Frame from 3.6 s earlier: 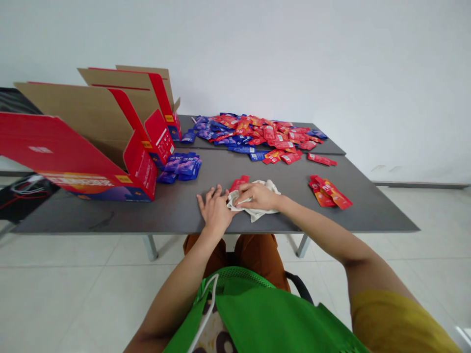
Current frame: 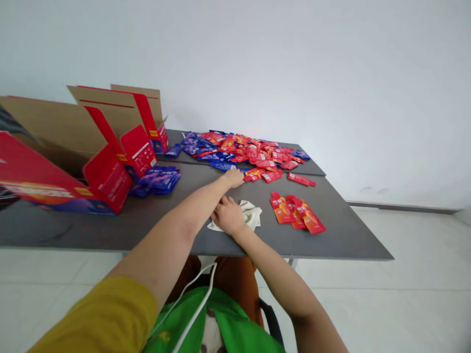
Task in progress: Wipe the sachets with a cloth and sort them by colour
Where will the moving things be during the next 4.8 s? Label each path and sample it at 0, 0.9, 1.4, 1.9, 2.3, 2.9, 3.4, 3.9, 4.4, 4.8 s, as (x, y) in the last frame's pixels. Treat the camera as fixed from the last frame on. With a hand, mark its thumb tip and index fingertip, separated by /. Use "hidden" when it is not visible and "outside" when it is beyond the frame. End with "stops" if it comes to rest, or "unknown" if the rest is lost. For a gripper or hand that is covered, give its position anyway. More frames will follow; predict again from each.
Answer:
white cloth: (241, 216) (243, 218) (238, 206) (237, 207) (247, 195) (214, 210) (228, 197) (216, 211) (230, 194) (213, 206)
blue sachet: (239, 173) (229, 188) (213, 196) (214, 207) (214, 207) (213, 210) (213, 212) (217, 196) (214, 209) (214, 208)
left hand: (243, 181)/(242, 177) (221, 194)/(221, 180) (208, 194)/(213, 198) (207, 207)/(206, 197) (211, 227)/(217, 217) (213, 229)/(212, 222) (210, 226)/(214, 216) (209, 228)/(216, 226) (208, 227)/(214, 217) (211, 227)/(213, 220)
right hand: (212, 212)/(215, 208) (213, 214)/(214, 210) (227, 194)/(233, 188) (214, 201)/(217, 198) (222, 189)/(224, 186) (200, 216)/(204, 210) (210, 195)/(213, 190) (203, 217)/(208, 210) (214, 190)/(217, 187) (202, 205)/(201, 200)

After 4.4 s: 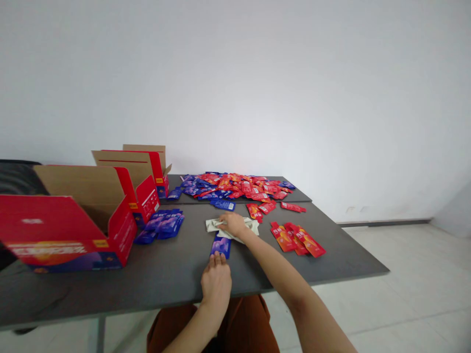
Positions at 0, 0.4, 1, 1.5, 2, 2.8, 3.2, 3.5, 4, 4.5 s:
white cloth: (234, 228) (221, 243) (239, 223) (228, 247) (229, 242) (228, 253) (233, 229) (228, 244) (239, 240) (254, 229)
blue sachet: (222, 246) (222, 244) (222, 241) (215, 246) (212, 253) (215, 249) (217, 247) (218, 254) (217, 250) (218, 243)
left hand: (218, 266)/(221, 255) (221, 266)/(221, 258) (231, 256)/(220, 245) (208, 242)/(202, 242) (206, 250)/(199, 251) (205, 257)/(203, 255) (205, 258)/(207, 261) (206, 267)/(208, 265) (204, 270)/(207, 256) (225, 254)/(209, 248)
right hand: (219, 227)/(221, 223) (211, 243)/(209, 238) (232, 212)/(233, 210) (221, 236)/(220, 232) (214, 240)/(214, 237) (211, 256)/(209, 252) (219, 228)/(219, 225) (218, 243)/(216, 239) (225, 239)/(222, 237) (235, 227)/(237, 225)

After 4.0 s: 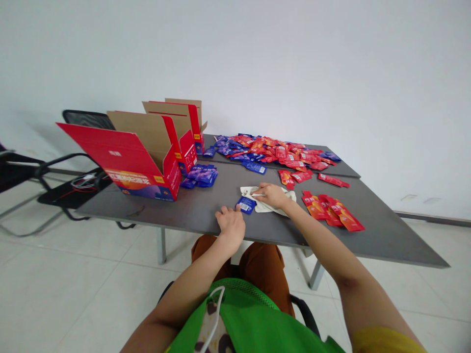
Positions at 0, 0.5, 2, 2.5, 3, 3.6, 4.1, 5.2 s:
white cloth: (268, 200) (285, 194) (279, 201) (279, 203) (278, 200) (270, 203) (253, 206) (250, 193)
blue sachet: (255, 168) (255, 168) (255, 168) (260, 168) (254, 176) (244, 202) (239, 191) (244, 203)
left hand: (235, 216)/(238, 207) (254, 208)/(240, 201) unknown
right hand: (255, 197)/(252, 194) (266, 188)/(266, 187) (261, 195)/(260, 195) (262, 197)/(261, 197) (266, 190)/(264, 188) (257, 197)/(254, 193) (245, 203)/(239, 194) (240, 192)/(236, 184)

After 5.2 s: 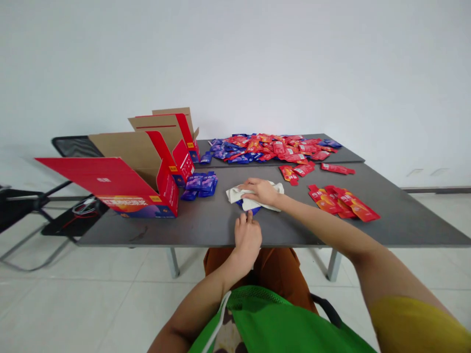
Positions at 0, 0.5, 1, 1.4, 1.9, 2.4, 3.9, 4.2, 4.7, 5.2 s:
white cloth: (254, 196) (248, 192) (267, 207) (284, 206) (284, 205) (256, 205) (279, 211) (280, 196) (270, 201) (271, 205)
blue sachet: (249, 207) (250, 206) (239, 196) (242, 199) (237, 196) (244, 210) (249, 202) (251, 201) (249, 205) (246, 204)
left hand: (253, 225)/(255, 226) (255, 226)/(256, 226) (255, 226)/(256, 229) (248, 215)/(251, 216) (251, 195)/(244, 196) (245, 197)/(244, 195) (242, 201)/(244, 197) (241, 200)/(243, 197) (243, 195)/(243, 195) (248, 197)/(246, 195)
right hand: (243, 196)/(237, 189) (231, 194)/(230, 191) (253, 209)/(246, 202) (266, 207)/(260, 202) (265, 196)/(262, 192) (241, 198)/(236, 194) (264, 214)/(254, 210) (265, 200)/(257, 196) (254, 195)/(250, 192) (256, 198)/(254, 194)

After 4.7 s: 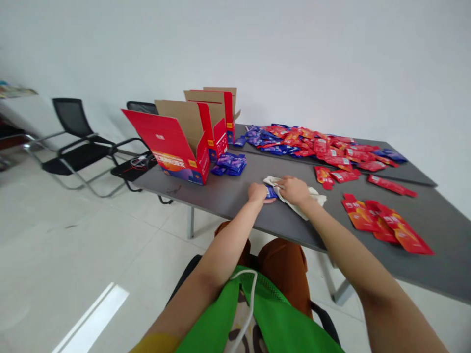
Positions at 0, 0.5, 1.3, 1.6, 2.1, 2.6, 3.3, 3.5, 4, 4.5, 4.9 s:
white cloth: (293, 196) (294, 200) (313, 203) (315, 202) (313, 203) (313, 202) (307, 199) (297, 198) (301, 210) (302, 212) (298, 211)
blue sachet: (270, 193) (268, 192) (276, 193) (252, 173) (232, 163) (233, 161) hidden hidden hidden hidden hidden
red sachet: (324, 176) (324, 176) (324, 176) (324, 176) (324, 176) (324, 176) (324, 176) (324, 176) (324, 175) (295, 170) (272, 187)
left hand: (267, 183)/(266, 184) (271, 186)/(270, 184) (270, 194)/(266, 188) (246, 173)/(246, 172) (233, 171)/(240, 164) (237, 172)/(235, 162) (247, 155)/(246, 155) (272, 140)/(272, 143) (308, 180)/(329, 180) (289, 172)/(293, 167) (271, 185)/(273, 189)
right hand: (278, 186)/(274, 183) (280, 189)/(278, 185) (291, 189)/(292, 187) (292, 189)/(291, 187) (292, 189)/(291, 186) (291, 189)/(291, 185) (287, 188)/(287, 188) (277, 192)/(278, 191) (279, 203)/(276, 196) (282, 202)/(280, 197) (283, 199)/(279, 195)

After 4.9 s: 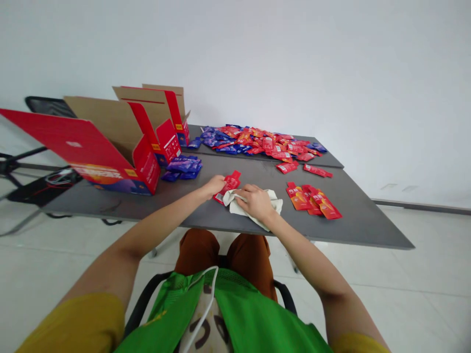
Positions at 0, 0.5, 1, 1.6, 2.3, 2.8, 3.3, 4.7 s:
white cloth: (252, 205) (255, 192) (237, 199) (258, 189) (246, 190) (245, 193) (253, 184) (243, 192)
red sachet: (228, 186) (229, 195) (233, 185) (226, 196) (221, 199) (224, 198) (229, 193) (224, 201)
left hand: (228, 184)/(230, 188) (221, 185)/(223, 176) (226, 212)/(225, 206) (221, 211)/(224, 205) (215, 214)/(226, 205) (214, 215)/(225, 206) (225, 207)/(224, 201) (212, 203)/(212, 193)
right hand: (237, 196)/(234, 193) (244, 181)/(242, 175) (219, 200)/(215, 197) (236, 183)/(240, 183) (228, 191)/(228, 191) (235, 182)/(234, 182) (238, 183)/(237, 181) (225, 190)/(224, 188)

